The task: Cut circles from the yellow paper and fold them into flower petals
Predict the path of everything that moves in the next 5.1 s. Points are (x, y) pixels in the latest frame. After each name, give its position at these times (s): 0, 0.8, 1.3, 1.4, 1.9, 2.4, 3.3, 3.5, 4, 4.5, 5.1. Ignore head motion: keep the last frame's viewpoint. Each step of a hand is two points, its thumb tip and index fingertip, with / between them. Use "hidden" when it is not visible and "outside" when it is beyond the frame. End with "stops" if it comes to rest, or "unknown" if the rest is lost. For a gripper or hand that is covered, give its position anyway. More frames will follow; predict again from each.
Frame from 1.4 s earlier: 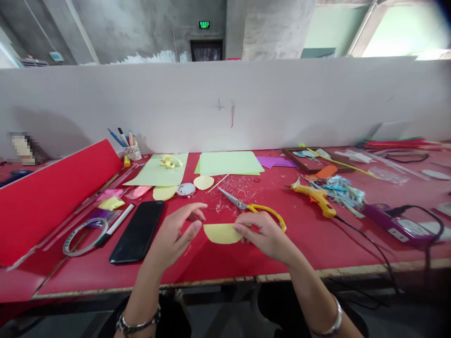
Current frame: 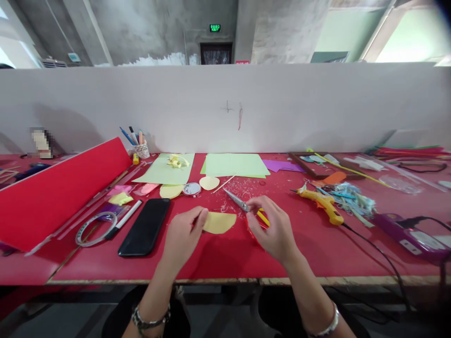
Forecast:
yellow paper cutout: (218, 223) (239, 230) (232, 241) (231, 243) (234, 232) (235, 219) (243, 228) (246, 223) (237, 230) (235, 236) (231, 232)
left hand: (206, 212)/(202, 230) (201, 218)/(203, 227) (234, 233)/(228, 241) (234, 235)/(226, 245) (224, 229)/(217, 242) (225, 220)/(222, 232) (236, 237)/(222, 247) (236, 236)/(227, 247) (229, 238)/(224, 245) (231, 228)/(230, 233) (156, 221)/(158, 218)
right hand: (250, 213)/(246, 210) (241, 224)/(248, 236) (237, 231)/(232, 236) (239, 232)/(238, 242) (248, 223)/(243, 218) (236, 233)/(234, 211) (247, 217)/(250, 231) (259, 208)/(257, 200) (236, 231)/(230, 219) (232, 231)/(228, 232) (237, 226)/(235, 235)

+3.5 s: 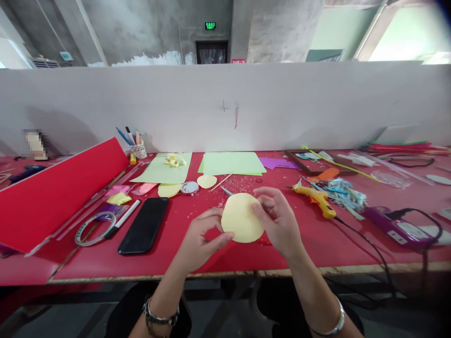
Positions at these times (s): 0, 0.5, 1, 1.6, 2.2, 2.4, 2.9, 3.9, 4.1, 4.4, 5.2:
yellow paper cutout: (242, 218) (234, 225) (232, 230) (228, 226) (226, 229) (227, 229) (232, 231) (232, 233) (229, 233) (231, 227) (234, 228)
left hand: (232, 230)/(224, 240) (226, 232)/(221, 238) (228, 222)/(227, 228) (155, 218)/(157, 215) (137, 235)/(125, 213) (137, 235)/(127, 215) (141, 236)/(129, 217) (228, 225)/(225, 232) (224, 224)/(221, 232) (229, 222)/(227, 225) (226, 223)/(220, 238)
right hand: (254, 203)/(252, 195) (232, 226)/(226, 214) (229, 225)/(225, 226) (233, 221)/(232, 229) (233, 223)/(231, 231) (233, 224)/(232, 232) (239, 225)/(237, 233) (233, 224)/(237, 237) (228, 226)/(231, 237) (230, 219)/(232, 231) (228, 219)/(230, 225)

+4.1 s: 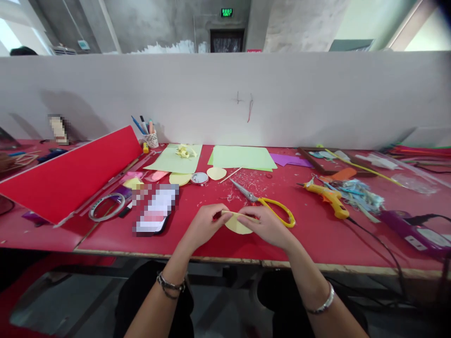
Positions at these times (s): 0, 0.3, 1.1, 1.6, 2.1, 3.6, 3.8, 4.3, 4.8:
yellow paper cutout: (238, 223) (240, 217) (243, 217) (246, 221) (243, 221) (230, 199) (230, 199) (235, 209) (231, 216)
left hand: (233, 213)/(230, 221) (238, 211)/(235, 215) (236, 212)/(229, 226) (237, 214)/(231, 225) (235, 212)/(229, 223) (228, 203)/(225, 212) (228, 204)/(225, 213) (232, 210)/(231, 219) (233, 214)/(229, 221)
right hand: (237, 216)/(240, 226) (240, 209)/(241, 221) (238, 209)/(240, 215) (243, 202)/(243, 214) (239, 206)/(251, 221) (235, 209)/(244, 232) (236, 210)/(241, 232) (233, 213)/(237, 233) (231, 223)/(242, 242)

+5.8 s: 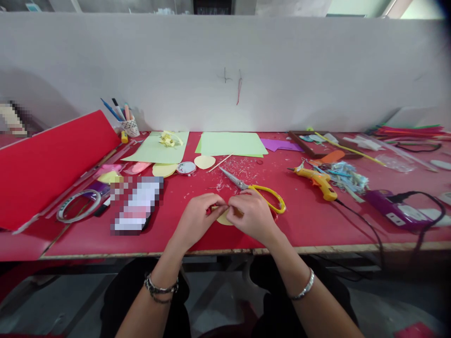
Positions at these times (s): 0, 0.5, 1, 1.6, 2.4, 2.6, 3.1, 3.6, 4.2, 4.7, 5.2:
yellow paper cutout: (224, 217) (218, 209) (226, 215) (227, 217) (229, 206) (226, 212) (224, 206) (229, 211) (230, 211) (246, 191) (221, 204)
left hand: (228, 206)/(225, 212) (211, 200)/(208, 206) (216, 205)/(215, 210) (224, 206)/(225, 209) (222, 201)/(216, 217) (225, 204)/(219, 220) (213, 200)/(206, 217) (226, 204)/(227, 206) (221, 204)/(223, 204) (198, 194)/(200, 200) (223, 204)/(223, 195)
right hand: (231, 208)/(232, 217) (236, 198)/(234, 204) (228, 204)/(236, 220) (228, 206)/(235, 220) (237, 199)/(235, 206) (230, 203)/(228, 211) (253, 193)/(250, 201) (231, 204)/(236, 215) (235, 201)/(238, 213) (262, 183)/(262, 195) (232, 195)/(231, 196)

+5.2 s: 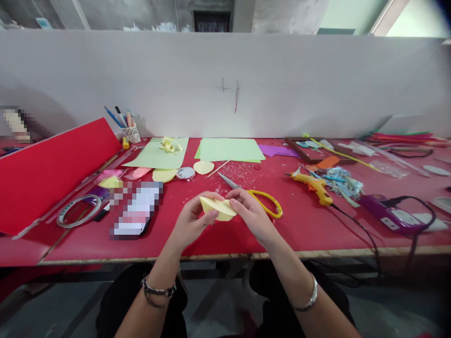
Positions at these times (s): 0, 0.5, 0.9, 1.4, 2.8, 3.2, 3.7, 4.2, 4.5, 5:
yellow paper cutout: (218, 208) (223, 220) (225, 222) (223, 227) (222, 232) (222, 233) (225, 216) (217, 212) (216, 210) (219, 201)
left hand: (220, 208)/(221, 200) (225, 210)/(224, 222) (224, 205)/(226, 213) (225, 203)/(222, 218) (220, 198)/(209, 219) (219, 198)/(208, 220) (225, 202)/(220, 214) (212, 194)/(207, 213) (206, 192)/(204, 210) (211, 196)/(205, 213)
right hand: (229, 200)/(228, 200) (229, 204)/(232, 217) (231, 202)/(236, 218) (227, 214)/(237, 224) (223, 207)/(236, 224) (224, 208)/(236, 224) (233, 198)/(238, 215) (225, 201)/(231, 219) (228, 198)/(233, 216) (225, 201)/(235, 222)

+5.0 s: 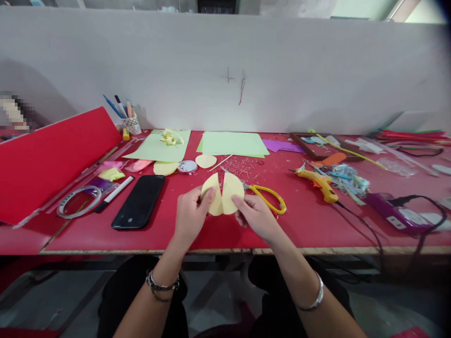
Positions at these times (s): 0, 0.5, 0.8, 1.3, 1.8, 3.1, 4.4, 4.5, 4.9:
yellow paper cutout: (223, 195) (244, 184) (230, 192) (230, 200) (233, 203) (229, 198) (225, 209) (225, 209) (226, 204)
yellow paper half circle: hidden (196, 187) (212, 219) stops
left hand: (215, 189)/(207, 207) (196, 183)/(193, 199) (207, 189)/(203, 179) (222, 207)/(234, 201) (228, 205)/(229, 208) (226, 193)/(222, 196) (229, 201)/(222, 203) (228, 200)/(220, 203) (226, 198)/(220, 201)
right hand: (229, 195)/(238, 216) (243, 186)/(244, 204) (235, 194)/(233, 194) (241, 196)/(231, 192) (231, 197)/(229, 194) (236, 199)/(232, 204) (229, 205)/(229, 209) (229, 202)/(231, 206) (229, 199)/(231, 200)

